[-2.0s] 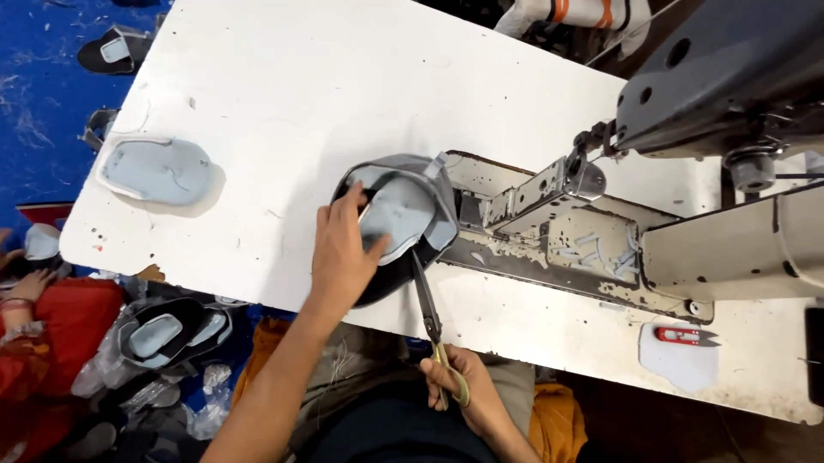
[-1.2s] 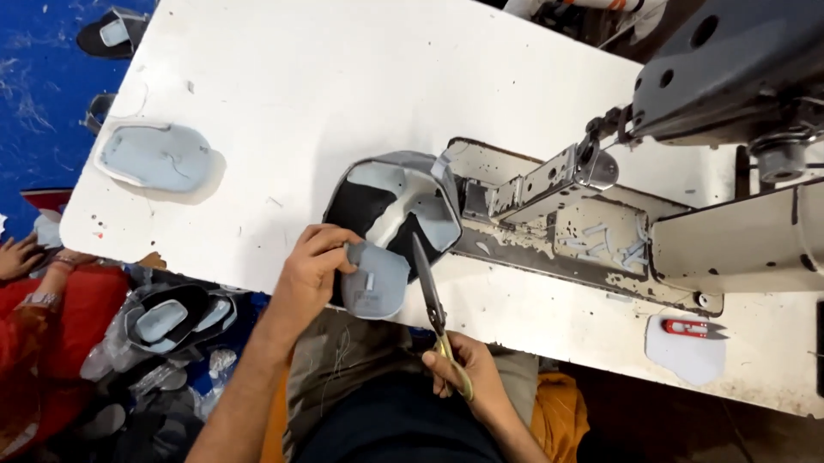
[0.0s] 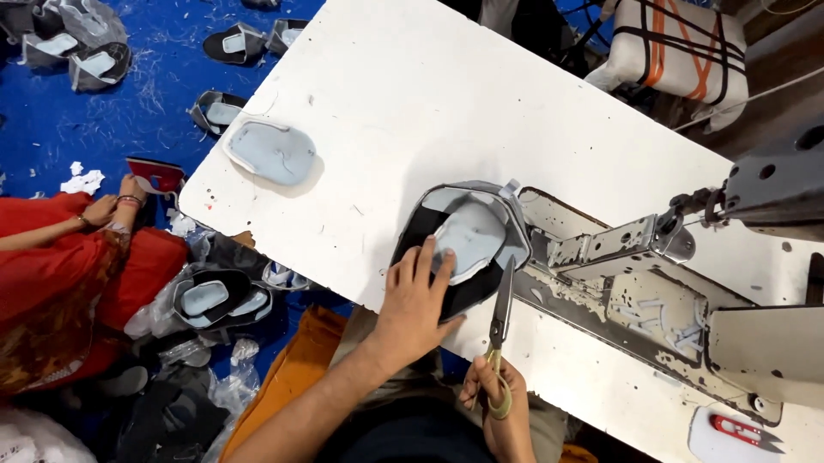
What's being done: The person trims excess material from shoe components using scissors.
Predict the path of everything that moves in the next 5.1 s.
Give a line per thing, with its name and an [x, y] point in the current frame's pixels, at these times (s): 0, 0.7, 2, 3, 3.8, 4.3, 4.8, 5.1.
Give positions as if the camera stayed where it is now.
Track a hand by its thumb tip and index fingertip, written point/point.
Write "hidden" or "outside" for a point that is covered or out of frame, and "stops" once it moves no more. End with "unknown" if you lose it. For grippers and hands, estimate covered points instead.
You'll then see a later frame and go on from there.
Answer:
brass-handled scissors: [497, 340] [484, 344] [441, 335] [444, 336] [475, 342] [493, 346] [486, 325] [468, 330]
grey knit shoe upper: [460, 247] [422, 236] [429, 237] [430, 245] [429, 246] [372, 227] [383, 255] [403, 269]
left hand: [463, 320]/[450, 254] [371, 248]/[375, 234] [390, 254]/[383, 251] [383, 265]/[378, 264] [400, 277]/[356, 237] [365, 272]/[356, 234] [356, 298]/[352, 253] [390, 287]/[381, 240]
right hand: [481, 357]/[474, 377] [463, 365]/[465, 374] [466, 349]/[450, 382] [475, 349]/[452, 382] unknown

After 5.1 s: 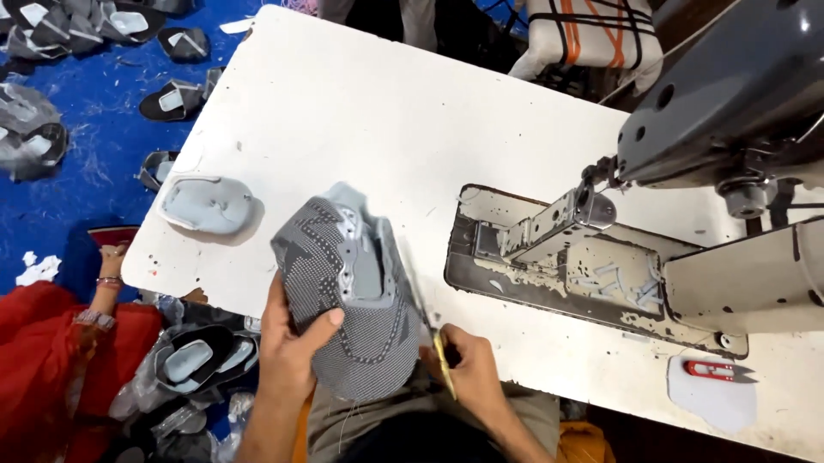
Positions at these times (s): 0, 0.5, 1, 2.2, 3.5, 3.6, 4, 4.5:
brass-handled scissors: [435, 334] [466, 279] [471, 283] [434, 286] [452, 300] [451, 304] [486, 315] [582, 360]
grey knit shoe upper: [348, 293] [400, 282] [398, 276] [102, 416] hidden hidden hidden hidden
grey-blue padded shoe tongue: [209, 206] [209, 206] [209, 206] [209, 206] hidden hidden [373, 295] [372, 301]
left hand: [337, 314]/[320, 270] [347, 335]/[337, 317] [356, 342]/[364, 340] [138, 402]/[113, 416] unknown
right hand: [426, 350]/[441, 356] [430, 309]/[429, 292] [438, 314]/[433, 294] [417, 314]/[415, 322] [445, 337]/[450, 347] [442, 335]/[448, 348] [474, 350]/[474, 357] [552, 387]/[556, 391]

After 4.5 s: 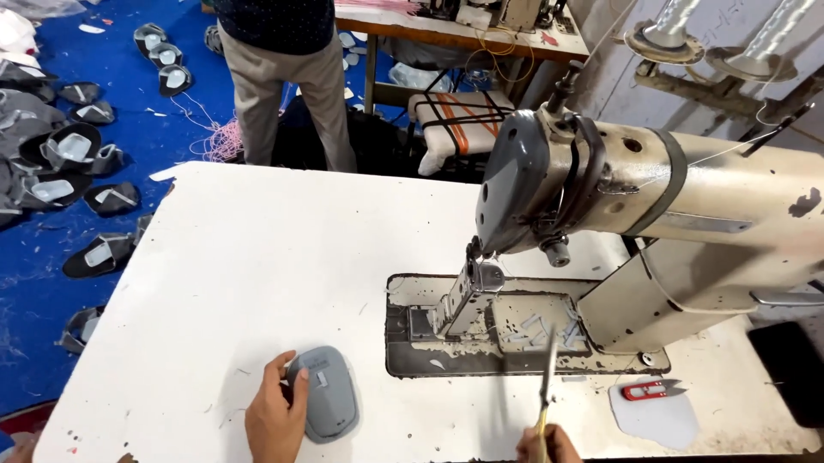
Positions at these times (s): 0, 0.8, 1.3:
brass-handled scissors: [545, 399] [509, 348] [505, 350]
right hand: [524, 435]/[530, 438] [506, 383]/[527, 387] [507, 381]/[525, 375]

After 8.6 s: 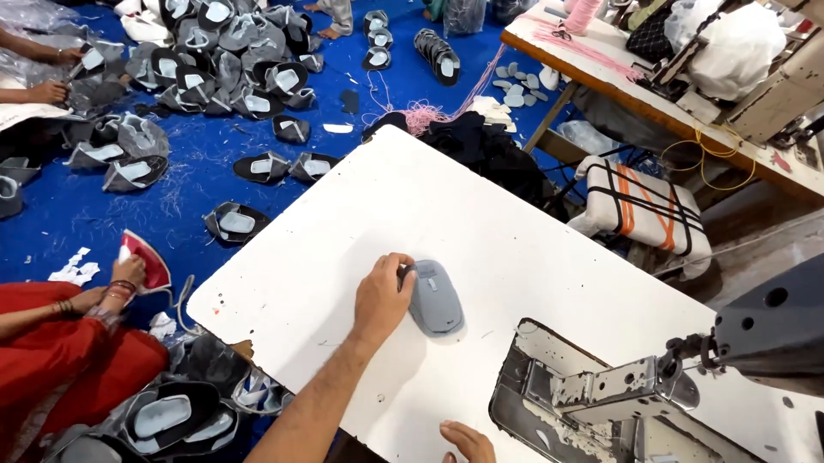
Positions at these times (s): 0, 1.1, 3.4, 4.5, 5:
grey-blue padded shoe tongue: [435, 297] [431, 294] [540, 455] stops
white shoe upper with red heel patch: hidden hidden [318, 279] [330, 300] [316, 301]
left hand: [412, 272]/[408, 264] [399, 268]/[394, 255] [264, 325]/[267, 293] [329, 357]/[305, 302] [265, 303]/[286, 271]
right hand: [450, 446]/[446, 433] outside outside unknown

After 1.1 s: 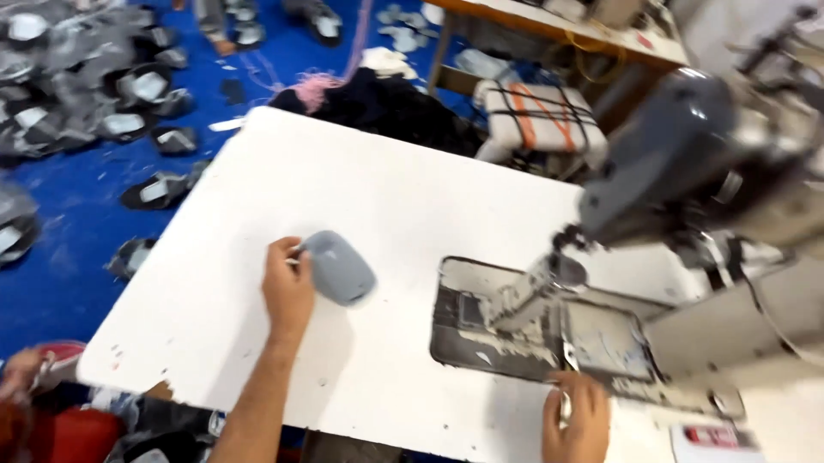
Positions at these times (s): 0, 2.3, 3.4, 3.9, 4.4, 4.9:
brass-handled scissors: [568, 379] [629, 363] hidden [367, 460] [320, 455] [258, 448]
grey-blue padded shoe tongue: [337, 268] [478, 373] stops
white shoe upper with red heel patch: hidden [225, 295] [221, 315] [205, 322] [157, 321] [170, 338]
left hand: [307, 252]/[298, 241] [176, 363]/[175, 329] [237, 371]/[198, 326] [141, 347]/[162, 304] [72, 360]/[102, 318] [83, 370]/[116, 323]
right hand: [551, 407]/[551, 394] [627, 395]/[661, 392] unknown

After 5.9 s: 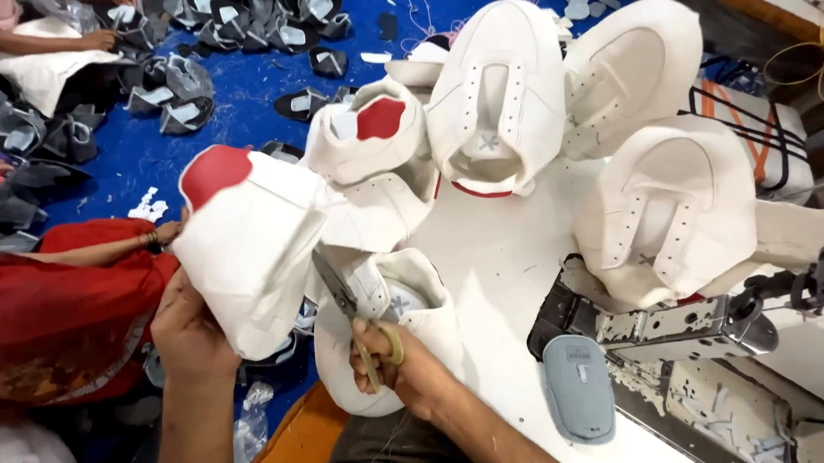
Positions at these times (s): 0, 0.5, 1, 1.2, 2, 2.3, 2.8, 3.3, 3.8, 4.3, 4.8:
brass-handled scissors: [349, 306] [354, 317] [415, 363] [422, 356] [498, 375] [566, 413] [481, 299] [619, 394] [500, 423] [496, 403] [478, 370]
white shoe upper with red heel patch: [251, 251] [263, 265] [283, 333] [268, 325] [246, 301] [431, 315] [381, 284] [475, 277] [468, 277] stops
left hand: [194, 273]/[216, 239] [192, 297]/[217, 276] [272, 387]/[283, 359] [282, 399]/[297, 368] [244, 352]/[225, 329] [437, 368]/[417, 347] [398, 317]/[383, 302] [422, 306]/[439, 284] [429, 308]/[424, 302] [401, 290]/[396, 281] [385, 291]/[390, 289]
right hand: [354, 322]/[357, 342] [348, 338]/[357, 347] [423, 388]/[424, 397] [424, 388]/[424, 387] [477, 413]/[486, 407] [523, 425]/[539, 420] [461, 331]/[488, 329] [579, 418]/[585, 408] [542, 460]/[487, 451] [544, 440]/[487, 441] [521, 401]/[478, 410]

